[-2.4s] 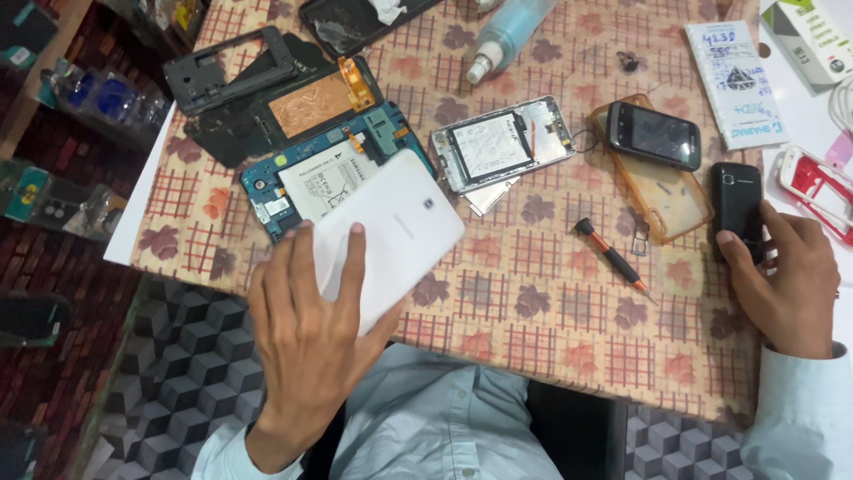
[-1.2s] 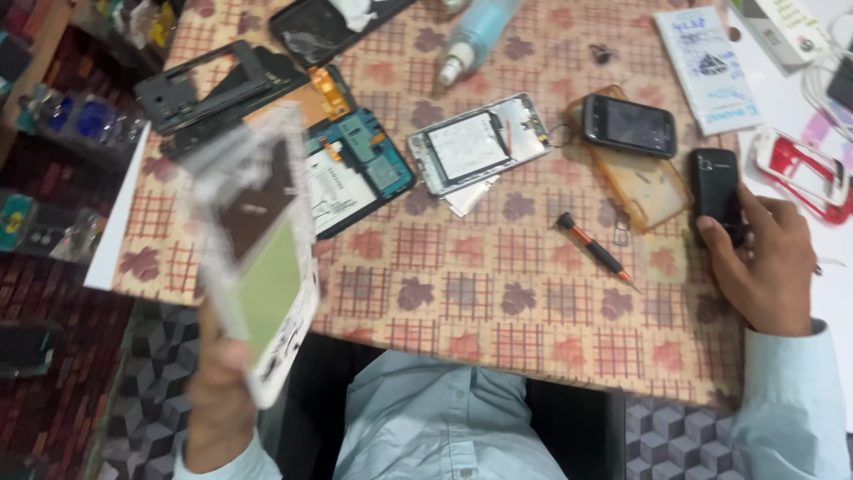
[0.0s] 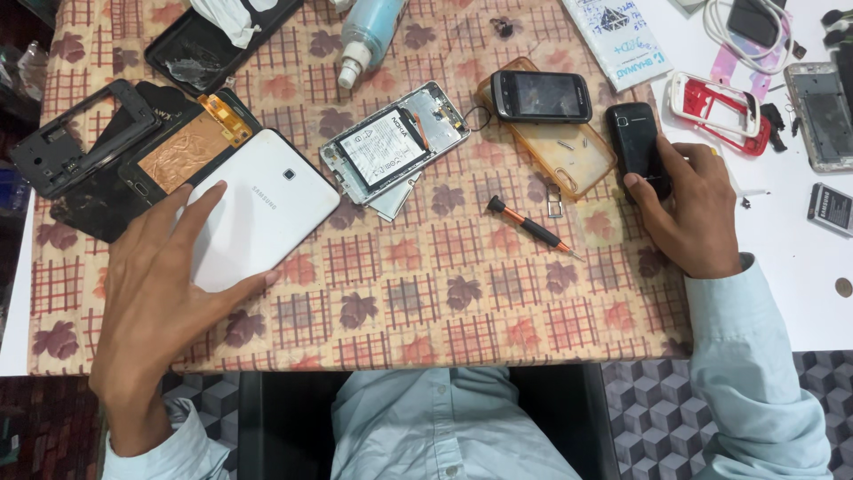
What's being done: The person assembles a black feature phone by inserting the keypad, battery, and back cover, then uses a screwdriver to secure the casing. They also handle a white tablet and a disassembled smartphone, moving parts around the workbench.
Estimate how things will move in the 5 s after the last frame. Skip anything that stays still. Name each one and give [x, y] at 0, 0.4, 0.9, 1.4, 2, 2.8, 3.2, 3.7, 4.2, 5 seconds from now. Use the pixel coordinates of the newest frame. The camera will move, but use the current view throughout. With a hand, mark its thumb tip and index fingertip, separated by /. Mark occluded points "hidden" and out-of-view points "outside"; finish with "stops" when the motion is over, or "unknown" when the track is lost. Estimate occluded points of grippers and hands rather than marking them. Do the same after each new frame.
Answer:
white tablet back cover: [244, 224] [243, 222] [238, 224] [229, 236] stops
disassembled Nokia smartphone: [395, 141] [395, 141] [395, 141] [395, 141] [395, 141] [387, 149] [395, 174] [412, 310] [425, 301] [416, 280]
black touchscreen phone: [540, 96] [540, 96] [540, 96] [540, 96] [540, 96] [540, 96] [540, 96] [540, 96] [540, 96] [557, 60]
left hand: [263, 287]/[214, 191] [262, 284]/[216, 197] [259, 284]/[209, 197] [260, 289]/[206, 208] [264, 288]/[210, 209] [267, 283]/[205, 208] [281, 299]/[208, 218] [403, 387]/[373, 284] [400, 361]/[382, 286] [388, 336]/[373, 265]
right hand: [632, 180]/[661, 143] [633, 180]/[661, 143] [575, 234]/[583, 203] [552, 241]/[546, 212] [500, 236]/[494, 194] [417, 189]/[362, 116] [417, 223]/[371, 145] [438, 347]/[393, 281] [527, 179]/[522, 131] [581, 65]/[579, 42]

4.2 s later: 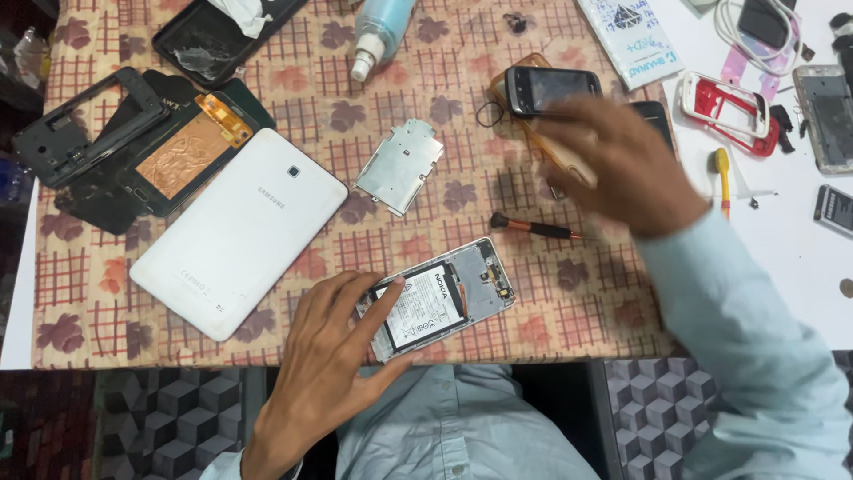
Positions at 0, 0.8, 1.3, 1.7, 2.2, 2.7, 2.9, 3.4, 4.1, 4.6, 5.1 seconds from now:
white tablet back cover: [239, 233] [239, 233] [239, 233] [239, 233] [239, 233] [239, 233] [241, 240] [154, 244] [40, 300] [41, 307] [267, 325]
disassembled Nokia smartphone: [435, 300] [425, 280] [422, 267] [418, 266] [416, 270] [416, 270] [416, 270] [416, 270] [421, 275] [445, 237] [434, 103]
black touchscreen phone: [553, 91] [567, 59] [617, 58] [599, 68] [585, 28] [575, 15] [566, 41] [578, 49] stops
left hand: [409, 361]/[391, 285] [397, 336]/[382, 265] [396, 324]/[376, 258] [394, 323]/[368, 253] [330, 310]/[285, 248] [284, 291]/[199, 203] [282, 290]/[185, 196] [224, 323]/[58, 251] outside/[46, 269] outside/[44, 287] [193, 382]/[263, 339]
right hand: [537, 179]/[533, 131] [592, 65]/[591, 41] [642, 42]/[636, 36] [624, 57]/[616, 35] [612, 35]/[625, 29] [599, 36]/[597, 21] [572, 62]/[573, 37] [503, 182]/[495, 133] [446, 311]/[412, 259] [468, 278]/[439, 217] [454, 141]/[435, 82]

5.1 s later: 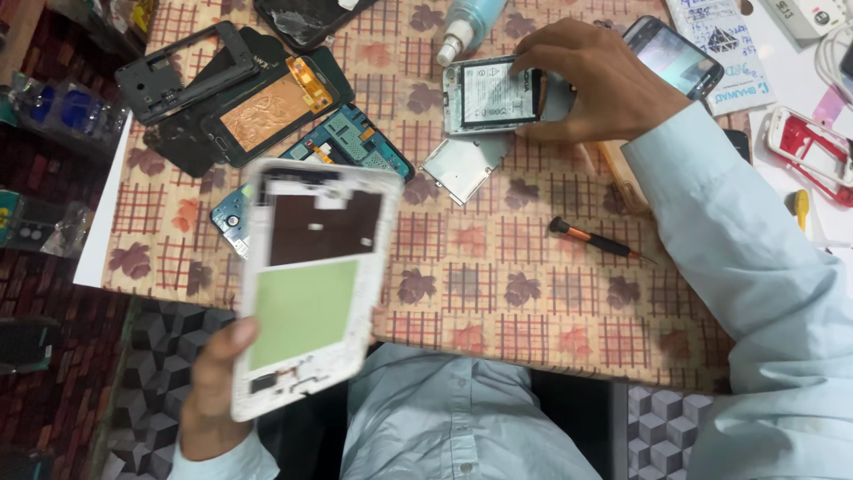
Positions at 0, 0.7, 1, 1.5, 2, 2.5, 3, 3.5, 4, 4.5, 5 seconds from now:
white tablet back cover: [316, 283] [319, 278] [173, 283] [91, 255] [119, 242] [159, 234] [217, 214] [247, 208] stops
open tablet body with battery: [313, 189] [313, 189] [313, 189] [302, 208] [321, 207] [356, 231] [416, 259] [473, 293] [506, 296] [513, 296] [520, 297]
disassembled Nokia smartphone: [513, 93] [500, 65] [516, 70] stops
silver metal shield plate: [467, 160] [467, 160] [467, 160] [467, 160] [467, 160] [467, 160] [518, 167] stops
left hand: [243, 322]/[310, 296] [264, 305]/[313, 285] [131, 324]/[170, 296] [39, 311]/[77, 266] [66, 290]/[97, 244] [121, 266]/[127, 221] [179, 225]/[120, 159] [205, 207]/[150, 156] [375, 301]/[344, 242] [442, 319]/[438, 239] [441, 309]/[444, 243]
right hand: [528, 134]/[520, 71] [506, 98]/[498, 43] [406, 184]/[376, 150] [354, 240]/[266, 171] [374, 243]/[265, 192] [391, 269]/[288, 209] [449, 306]/[344, 232] [481, 359]/[427, 248] [529, 359]/[506, 261] [583, 339]/[571, 275] [579, 341]/[575, 277]

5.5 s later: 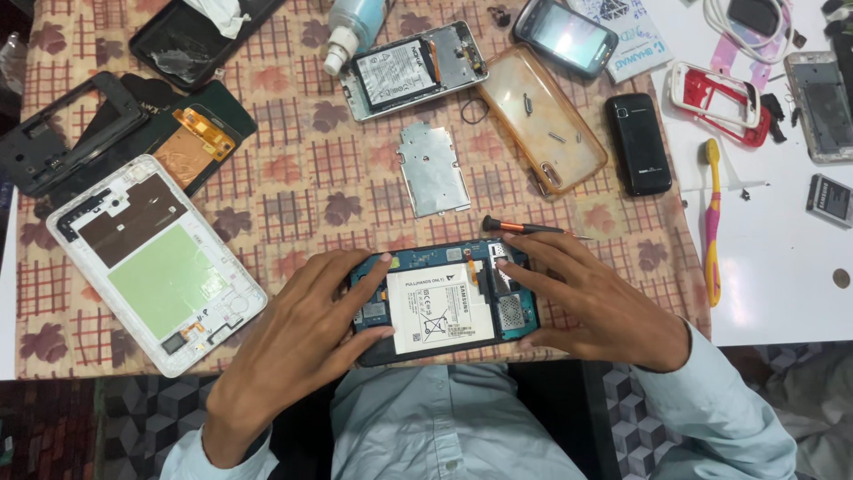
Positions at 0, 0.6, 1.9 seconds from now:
right hand: [531, 352]/[501, 268] [533, 351]/[501, 264] [530, 357]/[476, 259]

